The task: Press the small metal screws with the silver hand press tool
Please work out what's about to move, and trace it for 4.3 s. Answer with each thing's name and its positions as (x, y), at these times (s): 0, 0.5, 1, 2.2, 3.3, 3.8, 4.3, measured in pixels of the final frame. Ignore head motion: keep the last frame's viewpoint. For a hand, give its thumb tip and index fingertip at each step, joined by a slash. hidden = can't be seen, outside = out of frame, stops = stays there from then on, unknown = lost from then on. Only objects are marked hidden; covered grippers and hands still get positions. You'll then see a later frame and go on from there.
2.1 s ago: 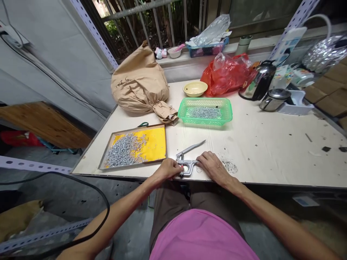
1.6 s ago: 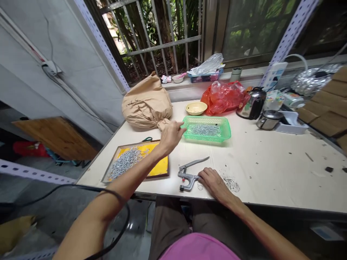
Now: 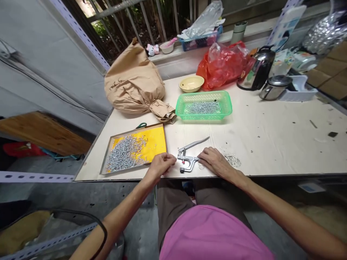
small metal screw: (176, 160) (185, 165) (186, 169) (186, 169) hidden hidden hidden
left hand: (175, 158)/(172, 159) (188, 164)/(183, 170) (190, 169)/(183, 173) (189, 169)/(185, 172) unknown
right hand: (199, 160)/(200, 160) (201, 159)/(202, 160) (202, 161)/(203, 161) (202, 150)/(204, 148) unknown

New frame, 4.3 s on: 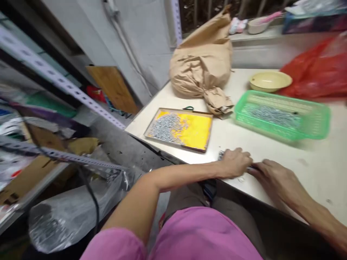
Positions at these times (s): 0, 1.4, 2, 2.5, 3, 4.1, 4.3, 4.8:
silver hand press tool: (239, 165) (237, 162) (238, 163) (250, 158) (253, 154) (257, 154) (258, 154) (241, 161)
small metal screw: hidden hidden (220, 158) (220, 155) (216, 156) (224, 155) (230, 153) (225, 158)
left hand: (252, 168)/(248, 166) (188, 114)/(187, 116) (221, 159)/(218, 160) (223, 157)/(218, 157) (219, 157)/(213, 157) (227, 156)/(222, 157) (234, 154)/(227, 156) (232, 159)/(222, 160)
right hand: (253, 172)/(254, 173) (262, 187)/(259, 177) (247, 170)/(246, 167) (267, 168)/(261, 167) (267, 161)/(263, 161) (273, 136)/(268, 140) (272, 165)/(266, 166) (257, 168)/(249, 169)

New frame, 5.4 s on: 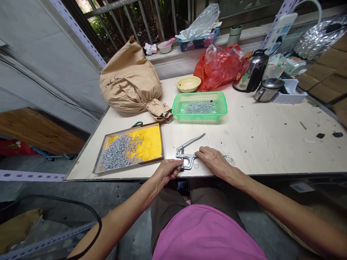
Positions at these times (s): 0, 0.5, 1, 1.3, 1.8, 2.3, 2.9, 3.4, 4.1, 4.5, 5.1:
silver hand press tool: (190, 156) (189, 157) (190, 157) (190, 159) (191, 161) (191, 161) (192, 161) (198, 154) (197, 153) (187, 157) (187, 152)
left hand: (185, 160)/(181, 165) (184, 162)/(180, 168) (183, 165)/(182, 168) (186, 169)/(183, 172) (188, 169)/(183, 173) (189, 170)/(184, 175) (190, 165)/(189, 157) (196, 161)/(196, 148) (197, 156)/(196, 152) (169, 170)/(170, 161) (176, 168)/(177, 164)
right hand: (202, 156)/(199, 159) (202, 157)/(198, 160) (203, 157)/(199, 159) (199, 155)/(196, 156) (199, 163)/(191, 143) (198, 162)/(192, 146) (199, 162)/(195, 149) (202, 161)/(198, 148) (199, 155)/(200, 151) (197, 162)/(189, 158) (179, 163)/(179, 165)

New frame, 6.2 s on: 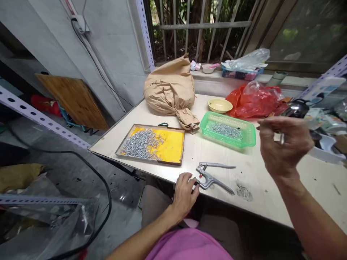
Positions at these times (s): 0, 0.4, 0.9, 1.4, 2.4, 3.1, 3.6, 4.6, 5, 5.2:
silver hand press tool: (209, 178) (209, 172) (209, 175) (209, 175) (209, 175) (209, 175) (209, 175) (209, 173) stops
left hand: (198, 185)/(200, 181) (197, 181)/(199, 175) (200, 179)/(200, 172) (185, 166)/(186, 164) (164, 166)/(167, 161) (162, 164)/(167, 163) (169, 155)/(169, 157) (201, 170)/(197, 171) (209, 173)/(201, 176) (207, 175)/(199, 177)

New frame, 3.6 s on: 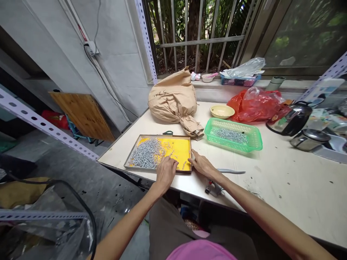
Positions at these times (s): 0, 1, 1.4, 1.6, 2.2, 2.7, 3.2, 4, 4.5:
small metal screw: hidden (209, 178) (214, 181) (212, 182) (213, 187) stops
left hand: (177, 163)/(177, 164) (210, 177)/(206, 178) (219, 180)/(210, 184) (217, 182)/(209, 185) (215, 187)/(209, 191) (214, 188)/(209, 192) (215, 188)/(212, 192) (216, 188)/(213, 192) (217, 186)/(213, 192)
right hand: (191, 159)/(191, 151) (236, 187)/(228, 186) (234, 184)/(225, 180) (234, 185)/(225, 180) (231, 167)/(228, 166) (239, 167)/(237, 170) (237, 167)/(236, 169) (238, 171)/(237, 173) (235, 191)/(235, 174)

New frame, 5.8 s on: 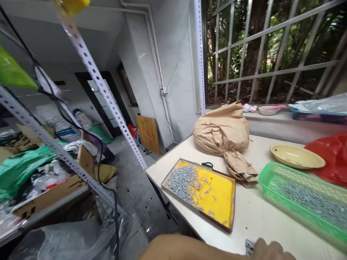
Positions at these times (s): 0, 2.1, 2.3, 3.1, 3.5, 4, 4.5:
silver hand press tool: (254, 251) outside outside (262, 253) (271, 251) (275, 258) (271, 252)
small metal screw: hidden hidden (212, 188) outside outside hidden hidden
left hand: outside (204, 186)/(207, 190) (211, 190)/(212, 189) outside outside outside outside

